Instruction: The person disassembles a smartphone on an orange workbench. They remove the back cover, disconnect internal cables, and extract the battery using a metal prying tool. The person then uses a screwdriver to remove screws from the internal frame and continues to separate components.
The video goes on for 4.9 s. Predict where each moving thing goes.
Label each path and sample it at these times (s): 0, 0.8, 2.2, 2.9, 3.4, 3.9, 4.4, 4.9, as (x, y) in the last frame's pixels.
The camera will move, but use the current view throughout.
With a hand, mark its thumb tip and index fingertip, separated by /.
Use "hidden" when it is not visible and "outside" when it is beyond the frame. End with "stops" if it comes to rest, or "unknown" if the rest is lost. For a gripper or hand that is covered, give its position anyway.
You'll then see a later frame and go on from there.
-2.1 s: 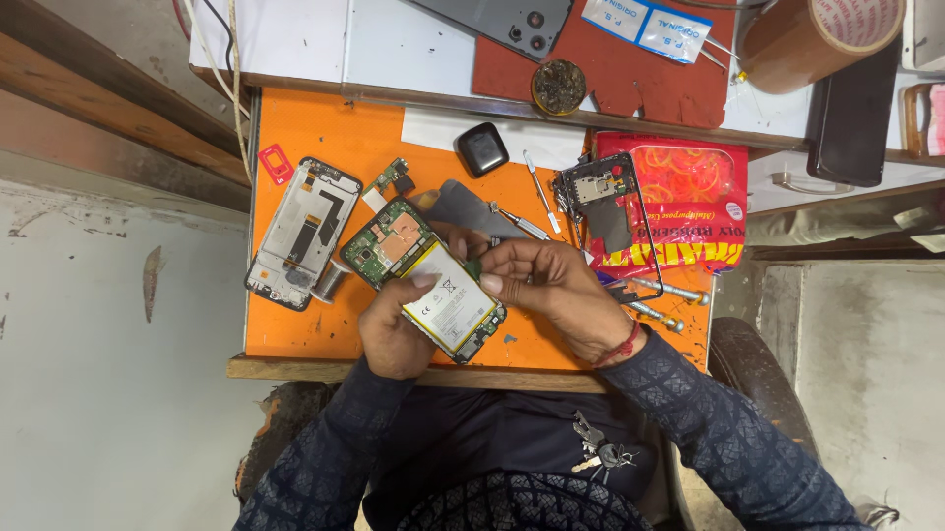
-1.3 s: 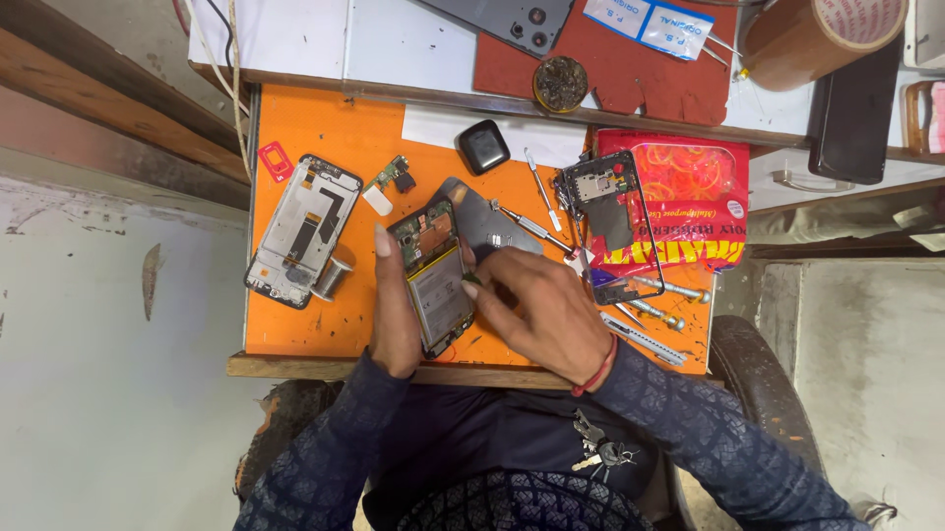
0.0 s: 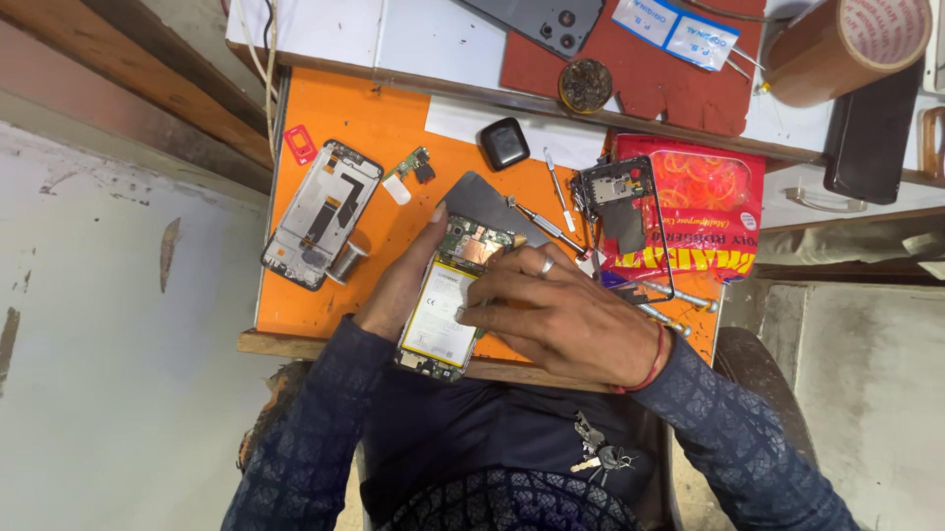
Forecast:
opened smartphone chassis with green circuit board: (453, 299) (529, 211) (496, 248) (487, 230) (494, 234) (489, 239) (493, 240) (478, 255)
white phone battery with yellow edges: (444, 316) (534, 200) (491, 237) (484, 224) (493, 230) (487, 229) (487, 231) (470, 247)
left hand: (435, 211)/(487, 222) (415, 219)/(449, 191) (492, 265)/(452, 163) (460, 227)/(425, 167) (470, 237)/(434, 168) (497, 260)/(420, 163) (500, 266)/(440, 175) (506, 263)/(429, 179)
right hand: (500, 338)/(466, 320) (549, 238)/(549, 232) (513, 272)/(514, 274) (511, 270)/(510, 241) (521, 270)/(521, 252) (513, 271)/(501, 240) (519, 268)/(504, 244) (519, 257)/(515, 266)

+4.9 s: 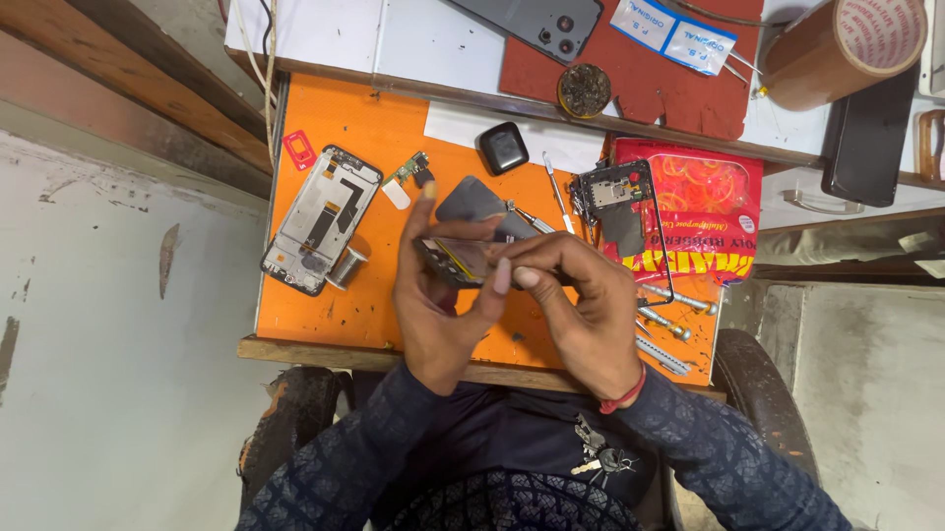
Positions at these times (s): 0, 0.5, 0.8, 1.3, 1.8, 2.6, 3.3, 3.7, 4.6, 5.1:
opened smartphone chassis with green circuit board: (480, 267) (483, 276) (484, 278) (485, 279) (549, 322) (467, 285) (454, 280) (446, 271) (461, 243) (527, 254)
white phone battery with yellow edges: (472, 260) (477, 264) (479, 263) (481, 264) (552, 256) (520, 255) (507, 339) (620, 189) (691, 114) (691, 114)
left hand: (508, 275)/(431, 192) (513, 281)/(454, 211) (516, 284)/(457, 210) (521, 284)/(461, 209) (549, 345)/(500, 230) (478, 252)/(481, 221) (473, 249)/(468, 199) (450, 232)/(452, 198) (414, 223)/(406, 167) (493, 263)/(459, 188)
right hand: (521, 269)/(517, 278) (528, 264)/(523, 275) (532, 263)/(528, 280) (536, 262)/(533, 278) (591, 203)/(585, 213) (532, 260)/(529, 232) (520, 352)/(508, 338) (641, 208)/(639, 186) (506, 303)/(502, 219) (591, 207)/(604, 161)

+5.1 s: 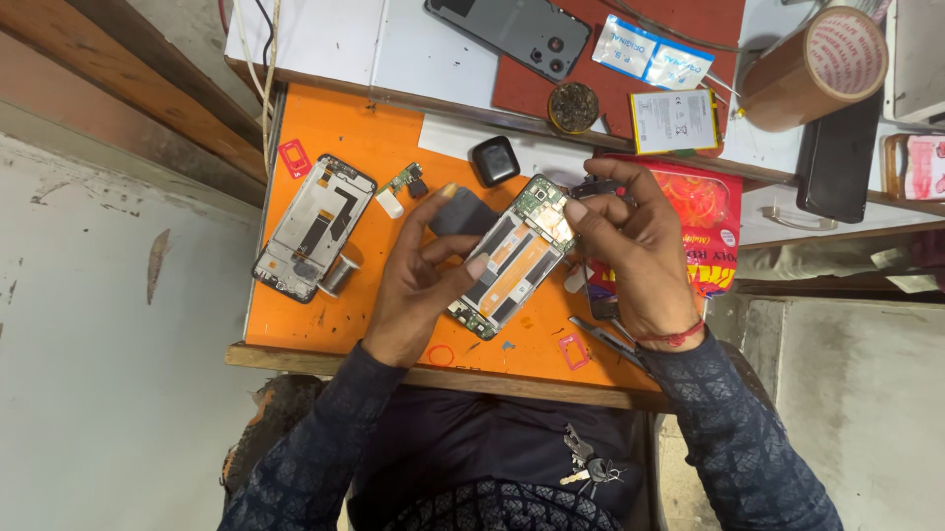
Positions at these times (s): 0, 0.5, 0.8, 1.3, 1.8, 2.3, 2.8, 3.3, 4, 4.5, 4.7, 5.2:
opened smartphone chassis with green circuit board: (514, 257) (502, 302) (466, 274) (458, 296) (458, 316) stops
silver utility knife: (617, 347) (617, 347) (617, 347) (606, 347) (557, 360) hidden hidden hidden hidden hidden hidden hidden
left hand: (481, 265)/(449, 192) (495, 272)/(461, 189) (456, 241)/(423, 171) (438, 250)/(423, 200) (422, 264)/(416, 204) stops
right hand: (575, 213)/(589, 169) (549, 224)/(542, 194) (687, 163)/(684, 150) (630, 386)/(636, 354) (580, 378)/(582, 349) (517, 351)/(481, 304) (520, 364)/(482, 311) (536, 373)/(503, 324) (511, 353)/(477, 304) (519, 363)/(483, 313) (527, 369)/(493, 321) (547, 388)/(516, 337)

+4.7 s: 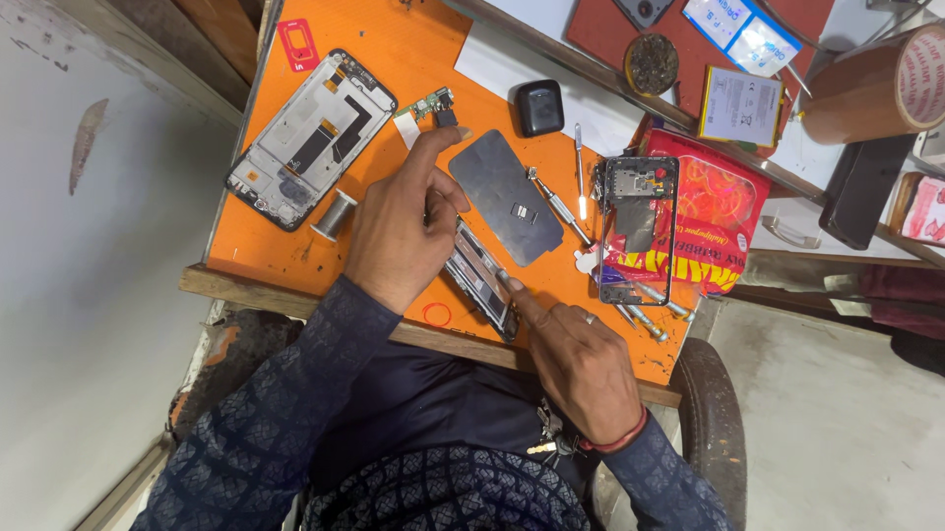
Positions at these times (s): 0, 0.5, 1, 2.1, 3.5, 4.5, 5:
silver utility knife: hidden hidden hidden (541, 235) (566, 201) (853, 444) (855, 423)
left hand: (441, 203)/(456, 132) (442, 203)/(456, 128) (441, 203)/(458, 127) (438, 208)/(453, 119) (448, 210)/(453, 114) (467, 215)/(451, 100) (466, 211)/(462, 96)
right hand: (535, 333)/(514, 278) (551, 355)/(534, 299) (567, 371)/(546, 310) (517, 292)/(518, 247) (530, 238)/(528, 209) (820, 473)/(818, 450) (834, 441)/(832, 434)

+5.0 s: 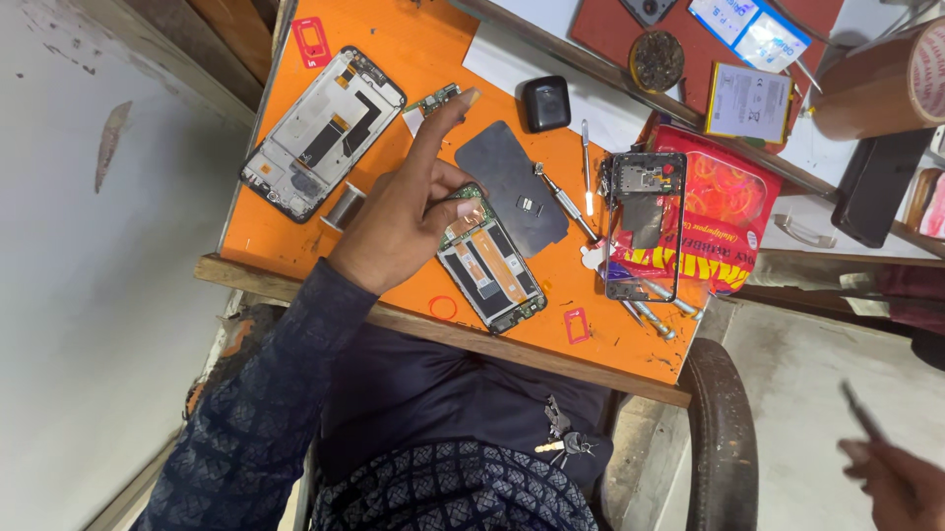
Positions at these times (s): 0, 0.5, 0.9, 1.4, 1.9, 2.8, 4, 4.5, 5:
silver utility knife: (871, 428) hidden hidden hidden hidden (523, 311) (540, 296) (890, 434) (852, 383)
left hand: (468, 206)/(464, 92) (503, 215)/(471, 99) (497, 213)/(457, 97) (503, 230)/(465, 100) (497, 225)/(466, 96) (502, 222)/(461, 98) (471, 202)/(451, 111) (475, 203)/(464, 112) (483, 225)/(508, 127)
right hand: (849, 447)/(847, 439) (546, 378)/(529, 314) (492, 342)/(477, 282) (495, 342)/(474, 285) (533, 374)/(502, 317) (580, 380)/(527, 306) (489, 339)/(487, 315) (804, 425)/(809, 420) (764, 389)/(765, 370)

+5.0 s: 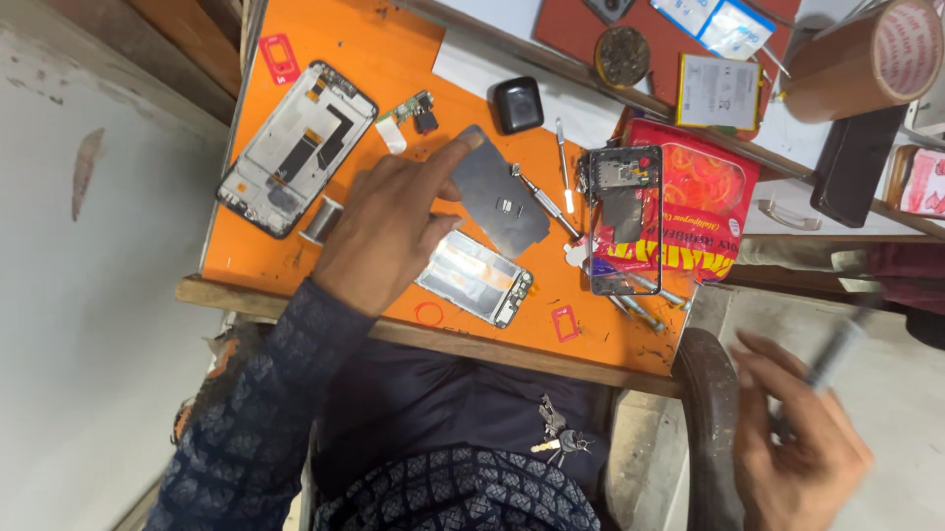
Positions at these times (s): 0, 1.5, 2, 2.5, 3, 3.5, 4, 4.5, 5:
opened smartphone chassis with green circuit board: (462, 271) (440, 256) (444, 260) stops
silver utility knife: (827, 361) (499, 299) (505, 316) (512, 325) (527, 327) (526, 328) (537, 313) (542, 278) (587, 315)
left hand: (456, 230)/(470, 132) (123, 330)/(90, 282) (440, 309)/(471, 245) (443, 313)/(468, 234) (442, 309)/(471, 236) (443, 305)/(480, 247) (395, 310)/(422, 252) (120, 389)/(77, 350) (122, 380)/(82, 368)
right hand: (744, 373)/(743, 354) (515, 318)/(501, 286) (517, 325)/(488, 299) (538, 334)/(500, 308) (556, 343)/(513, 319) (550, 345)/(513, 316) (553, 333)/(527, 300) (550, 307)/(523, 278) (544, 303)/(533, 290)

